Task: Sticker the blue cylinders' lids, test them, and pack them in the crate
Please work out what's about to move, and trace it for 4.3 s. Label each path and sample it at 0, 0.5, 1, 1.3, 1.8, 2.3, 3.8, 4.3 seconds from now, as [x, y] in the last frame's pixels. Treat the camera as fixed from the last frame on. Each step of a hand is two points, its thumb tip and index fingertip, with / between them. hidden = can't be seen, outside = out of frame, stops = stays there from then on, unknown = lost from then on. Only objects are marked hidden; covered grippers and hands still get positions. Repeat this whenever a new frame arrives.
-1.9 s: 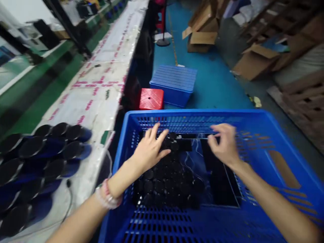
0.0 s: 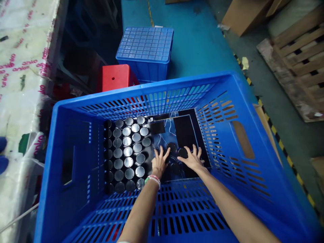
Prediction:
first pair of blue cylinders: [161, 161] [153, 158] outside outside outside hidden hidden hidden
second pair of blue cylinders: [185, 155] [188, 153] [101, 168] outside outside stops
third pair of blue cylinders: hidden hidden hidden hidden hidden hidden [140, 167] outside
fourth pair of blue cylinders: hidden hidden hidden hidden hidden [171, 174] [180, 167] [1, 198]
left hand: [167, 162]/[166, 152] [159, 159]/[153, 148] outside unknown

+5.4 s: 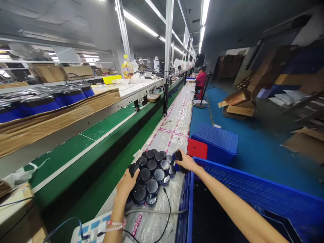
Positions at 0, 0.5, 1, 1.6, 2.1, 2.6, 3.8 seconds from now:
third pair of blue cylinders: [134, 172] [135, 184] hidden hidden hidden hidden hidden
fourth pair of blue cylinders: [177, 159] [172, 165] hidden hidden hidden hidden hidden
fifth pair of blue cylinders: hidden hidden hidden hidden outside outside [189, 232]
sixth pair of blue cylinders: hidden hidden hidden hidden outside outside [217, 212]
left hand: [136, 172]/[130, 171] [158, 195]/[155, 190] [221, 237]/[215, 228] outside/[218, 230] outside/[229, 239] outside/[228, 240] outside/[185, 219]
right hand: [176, 158]/[177, 154] [190, 162]/[190, 159] outside outside outside outside [216, 220]/[213, 205]

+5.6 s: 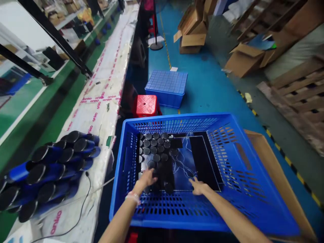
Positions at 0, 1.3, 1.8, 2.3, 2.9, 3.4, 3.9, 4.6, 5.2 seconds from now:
seventh pair of blue cylinders: [152, 178] [78, 231] outside outside outside outside outside outside [71, 209]
eighth pair of blue cylinders: [195, 182] hidden hidden [124, 154] [93, 171] [87, 178] stops
black test cable: [73, 226] [73, 226] [73, 226] [73, 226] [73, 226] [73, 226] outside outside outside
left hand: [157, 174]/[155, 169] [91, 239]/[79, 219] outside outside outside/[54, 234] outside outside outside [71, 222]/[81, 208]

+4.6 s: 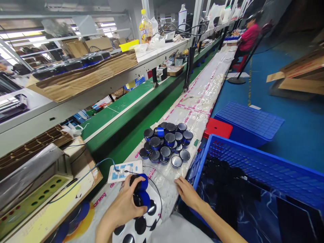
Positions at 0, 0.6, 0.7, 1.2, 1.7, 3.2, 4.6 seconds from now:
seventh pair of blue cylinders: [140, 191] [168, 172] [169, 171] [169, 172] [169, 172] [169, 172] hidden
ninth pair of blue cylinders: hidden hidden hidden hidden [215, 184] [229, 195] [149, 177]
tenth pair of blue cylinders: hidden hidden hidden hidden [250, 201] [253, 209] [170, 172]
left hand: [141, 208]/[144, 181] [171, 182]/[178, 178] [170, 180]/[181, 177] [176, 180]/[173, 175] [221, 193]/[217, 185] [236, 218]/[232, 191] [159, 184]/[155, 168]
right hand: [174, 188]/[173, 184] [179, 195]/[177, 194] [179, 194]/[178, 192] [185, 169]/[185, 166] [243, 202]/[246, 196] [247, 207]/[249, 204] [176, 179]/[178, 169]

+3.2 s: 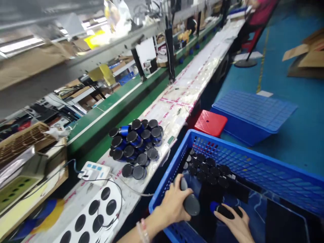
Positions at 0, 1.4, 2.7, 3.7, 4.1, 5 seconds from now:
ninth pair of blue cylinders: [188, 197] [106, 177] [111, 166] [115, 167] [115, 167] hidden
tenth pair of blue cylinders: [225, 211] [129, 172] [132, 162] [132, 162] [132, 162] hidden
eleventh pair of blue cylinders: hidden hidden hidden hidden [179, 191] [179, 197]
left hand: [189, 224]/[193, 193] [114, 184]/[115, 168] [114, 160]/[112, 159] [109, 174]/[103, 170] [189, 205]/[188, 199] [181, 210]/[184, 202]
right hand: [218, 209]/[223, 206] [130, 180]/[138, 169] [129, 182]/[131, 183] [186, 208]/[187, 207] [212, 207]/[215, 198] [206, 188]/[210, 180]

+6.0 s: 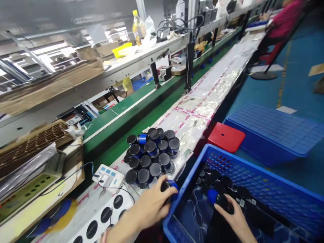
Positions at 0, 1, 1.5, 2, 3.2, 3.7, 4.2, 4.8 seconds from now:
twelfth pair of blue cylinders: [220, 200] [155, 160] [155, 160] [155, 160] hidden hidden hidden hidden
thirteenth pair of blue cylinders: hidden hidden hidden hidden [202, 186] [209, 210] [189, 216] [116, 163]
fourteenth pair of blue cylinders: hidden hidden hidden hidden [218, 199] [228, 234] [224, 183] [183, 147]
blue cylinder with black lid: [142, 139] [144, 139] [147, 135] [150, 132] hidden hidden hidden hidden
left hand: [166, 206]/[177, 193] [143, 135]/[145, 132] [143, 136]/[144, 133] [147, 136]/[146, 134] [208, 192]/[205, 184] [219, 215]/[215, 205] outside/[197, 213] [114, 177]/[120, 162]
right hand: [217, 201]/[221, 193] [155, 176]/[157, 152] [155, 175]/[165, 154] [154, 174]/[165, 153] [213, 200]/[217, 194] [224, 234]/[226, 229] [222, 183]/[226, 179] [178, 152]/[183, 144]

